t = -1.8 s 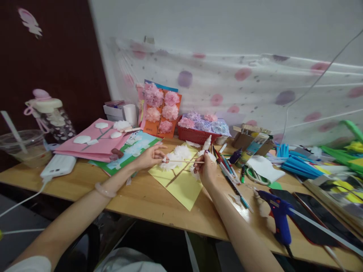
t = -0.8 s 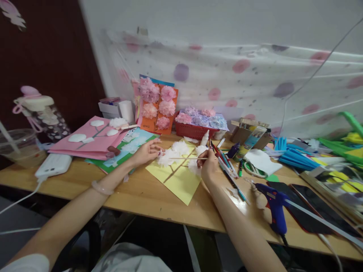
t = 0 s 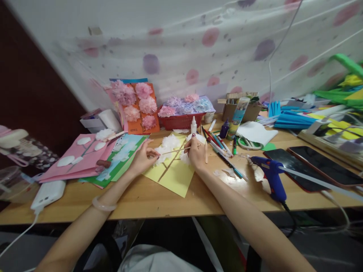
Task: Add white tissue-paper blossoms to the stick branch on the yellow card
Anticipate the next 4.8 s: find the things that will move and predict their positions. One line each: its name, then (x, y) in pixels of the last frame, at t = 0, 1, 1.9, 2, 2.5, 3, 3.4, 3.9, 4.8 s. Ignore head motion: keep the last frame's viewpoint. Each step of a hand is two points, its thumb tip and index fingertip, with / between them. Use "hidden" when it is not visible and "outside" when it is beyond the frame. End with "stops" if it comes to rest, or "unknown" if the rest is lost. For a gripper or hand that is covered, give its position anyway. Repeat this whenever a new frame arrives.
left hand: (159, 157)/(154, 142) (157, 156)/(157, 142) (145, 158)/(146, 150) (144, 159)/(147, 149) (141, 152)/(142, 141) (149, 153)/(147, 141) (151, 155)/(150, 143) (152, 154)/(153, 145) (153, 157)/(152, 142)
right hand: (194, 135)/(186, 149) (188, 137)/(182, 153) (193, 137)/(187, 151) (195, 137)/(189, 150) (196, 138)/(190, 147) (187, 138)/(182, 149) (188, 137)/(184, 149) (188, 137)/(184, 148) (192, 136)/(189, 147)

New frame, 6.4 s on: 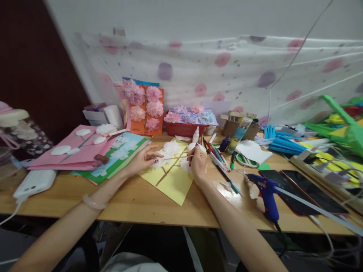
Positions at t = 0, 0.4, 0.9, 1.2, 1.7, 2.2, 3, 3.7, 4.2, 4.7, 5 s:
thin wooden stick: (176, 157) (178, 157) (177, 160) (176, 161) (174, 162) (171, 165) (184, 151) stops
left hand: (158, 161)/(159, 148) (160, 160)/(162, 147) (159, 160)/(161, 147) (159, 160)/(161, 147) (157, 157)/(158, 145) (134, 143)/(135, 136) (120, 143)/(125, 135) (122, 151)/(124, 139) (120, 157)/(126, 141) stops
right hand: (197, 145)/(189, 156) (198, 144)/(189, 156) (197, 145)/(188, 160) (192, 146)/(185, 161) (189, 148)/(182, 163) (183, 153)/(181, 169) (205, 144)/(200, 153) (205, 145)/(201, 153) (203, 146)/(200, 153) stops

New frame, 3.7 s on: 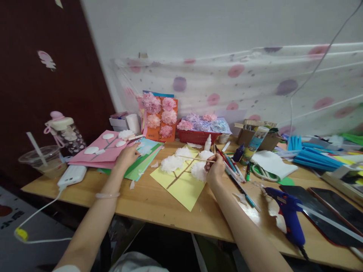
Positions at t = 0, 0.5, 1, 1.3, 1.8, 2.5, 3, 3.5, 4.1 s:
thin wooden stick: (196, 159) (195, 159) (195, 159) (195, 160) (194, 160) (186, 161) (185, 163) stops
left hand: (139, 154)/(141, 143) (137, 160)/(143, 146) (134, 161)/(145, 146) (136, 161)/(145, 145) (141, 159)/(146, 147) (163, 160)/(163, 147) (167, 164)/(166, 152) stops
right hand: (217, 153)/(213, 161) (215, 154)/(212, 161) (213, 154)/(210, 161) (213, 155)/(210, 161) (212, 155)/(209, 161) (203, 153)/(200, 161) stops

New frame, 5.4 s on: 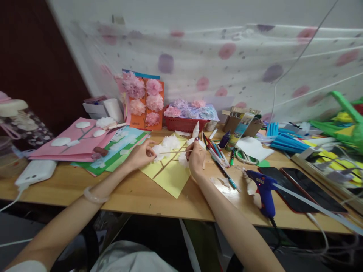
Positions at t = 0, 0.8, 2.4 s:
left hand: (155, 156)/(156, 145) (143, 145)/(144, 138) (150, 149)/(147, 146)
right hand: (196, 140)/(188, 152) (187, 143)/(181, 157) (199, 141)/(193, 150)

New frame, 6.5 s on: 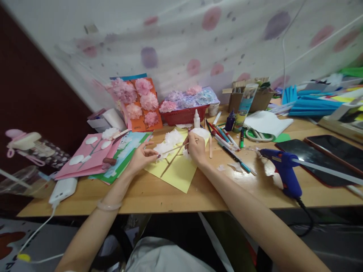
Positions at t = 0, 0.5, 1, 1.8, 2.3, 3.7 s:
left hand: (160, 156)/(154, 145) (161, 157)/(155, 146) (151, 150)/(145, 140) (126, 142)/(125, 137) (129, 139)/(129, 136) (154, 149)/(155, 140)
right hand: (189, 131)/(185, 144) (190, 132)/(186, 146) (184, 134)/(181, 151) (195, 131)/(191, 144) (198, 132)/(196, 141) (196, 131)/(194, 141)

